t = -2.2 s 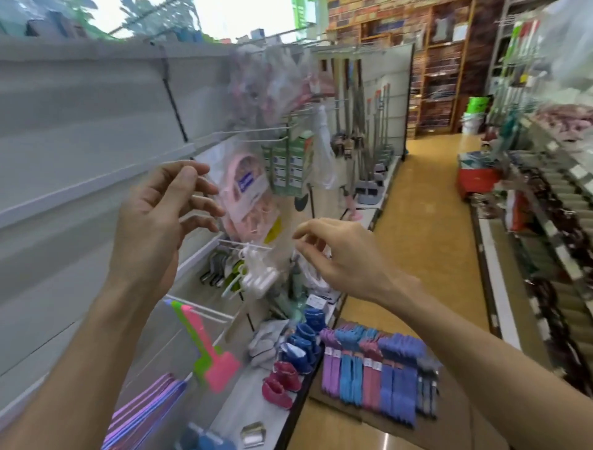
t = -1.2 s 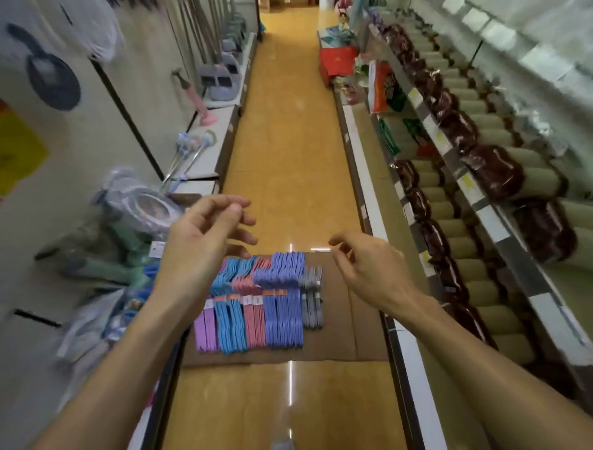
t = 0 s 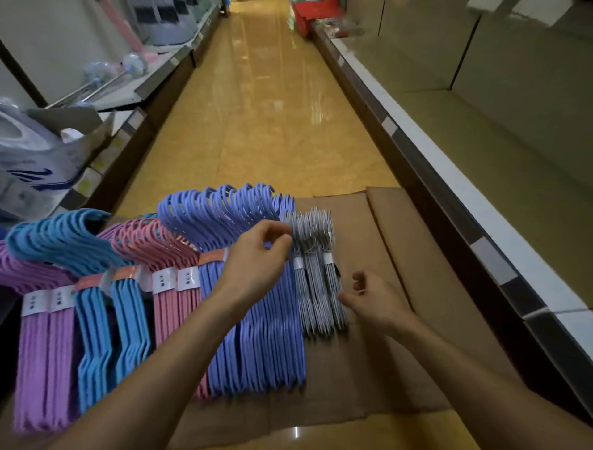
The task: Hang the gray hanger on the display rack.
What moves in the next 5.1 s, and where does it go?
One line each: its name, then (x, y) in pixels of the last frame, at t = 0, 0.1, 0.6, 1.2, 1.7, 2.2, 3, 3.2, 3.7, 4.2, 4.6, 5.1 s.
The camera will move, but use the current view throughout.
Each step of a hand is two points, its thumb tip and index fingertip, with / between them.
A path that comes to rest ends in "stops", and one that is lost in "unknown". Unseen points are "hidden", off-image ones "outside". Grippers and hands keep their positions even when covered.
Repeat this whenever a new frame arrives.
bundle of gray hangers: (317, 274) (317, 274) (319, 274) (320, 271) (322, 259) (325, 258) (368, 217) (375, 121) hidden hidden hidden hidden
left hand: (286, 232)/(293, 227) (303, 238)/(302, 220) (332, 227)/(323, 194) (351, 222)/(336, 206) (347, 193)/(348, 201) (298, 198)/(321, 212) (343, 136)/(354, 134) outside unknown
right hand: (335, 290)/(353, 272) (326, 294)/(346, 275) (310, 290)/(332, 269) (296, 284)/(344, 259) (299, 284)/(343, 263) (307, 285)/(348, 260) (354, 255)/(402, 207) (348, 173)/(416, 110) unknown

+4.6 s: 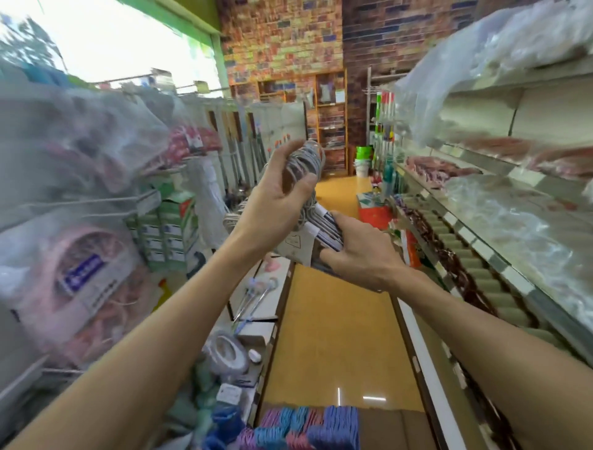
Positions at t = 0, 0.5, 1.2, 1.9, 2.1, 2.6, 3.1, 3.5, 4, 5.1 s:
bundle of gray hangers: (312, 225) (190, 247) hidden hidden hidden hidden hidden hidden hidden hidden
left hand: (314, 172)/(305, 138) (168, 193)/(144, 127) unknown
right hand: (322, 249)/(325, 234) (198, 269)/(201, 225) unknown

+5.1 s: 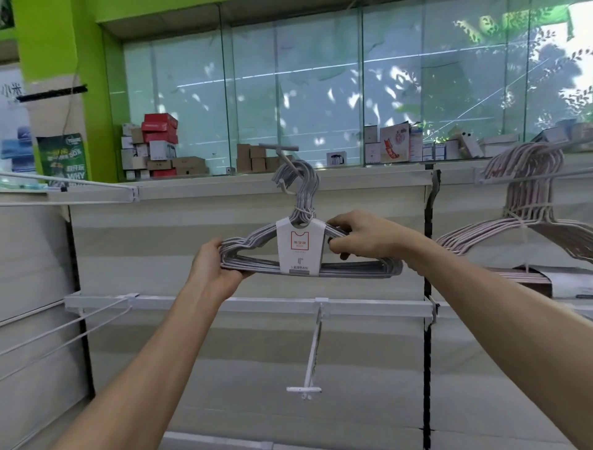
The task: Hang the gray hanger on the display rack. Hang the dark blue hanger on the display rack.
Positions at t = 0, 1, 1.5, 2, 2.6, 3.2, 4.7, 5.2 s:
left hand: (225, 241)/(241, 241) (246, 233)/(250, 228) (317, 249)/(326, 240) outside unknown
right hand: (330, 244)/(322, 238) (321, 258)/(330, 225) (384, 290)/(387, 265) outside unknown

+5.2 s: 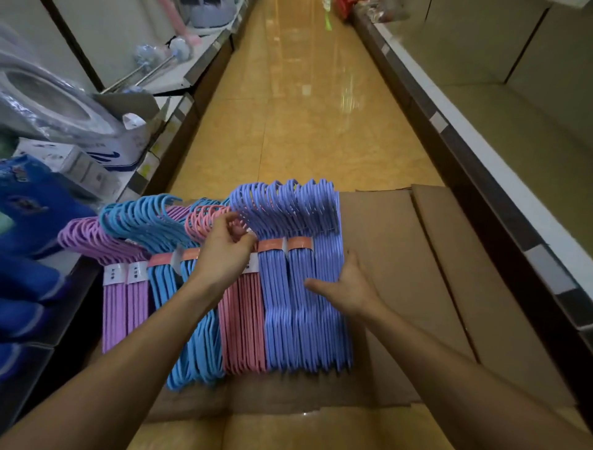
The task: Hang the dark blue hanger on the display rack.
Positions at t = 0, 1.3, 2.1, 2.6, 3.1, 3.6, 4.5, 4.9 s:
bundle of dark blue hangers: (298, 278) (313, 275) (317, 277) (327, 258) outside hidden hidden hidden
left hand: (252, 234)/(241, 212) (292, 259)/(295, 272) (311, 281)/(301, 262) (319, 253)/(309, 231) outside unknown
right hand: (305, 279)/(346, 248) (303, 272)/(353, 244) (314, 260)/(342, 255) (327, 231)/(351, 234) outside unknown

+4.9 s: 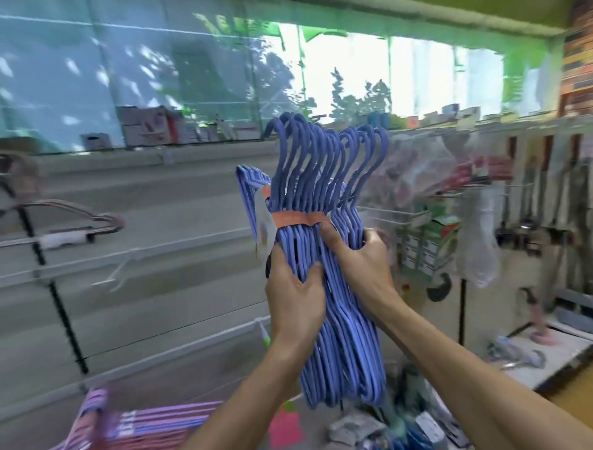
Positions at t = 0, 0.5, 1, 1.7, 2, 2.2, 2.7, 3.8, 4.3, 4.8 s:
bundle of dark blue hangers: (326, 260) (178, 271) (4, 326) outside outside outside hidden outside outside outside
left hand: (315, 260)/(302, 233) (169, 274)/(137, 243) outside outside outside unknown
right hand: (320, 225)/(336, 232) (170, 235)/(195, 236) outside/(55, 274) outside outside unknown

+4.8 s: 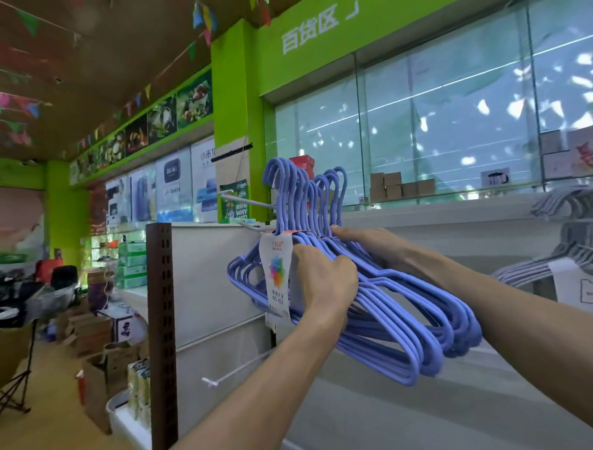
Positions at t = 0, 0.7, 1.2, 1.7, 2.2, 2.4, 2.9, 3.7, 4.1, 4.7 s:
bundle of dark blue hangers: (347, 283) (330, 274) (327, 290) (324, 305) (320, 315) (313, 318) (293, 314) (277, 301) (293, 295) (273, 306)
left hand: (336, 260)/(325, 259) (327, 257)/(310, 253) unknown
right hand: (328, 230)/(334, 247) (314, 239)/(311, 255) unknown

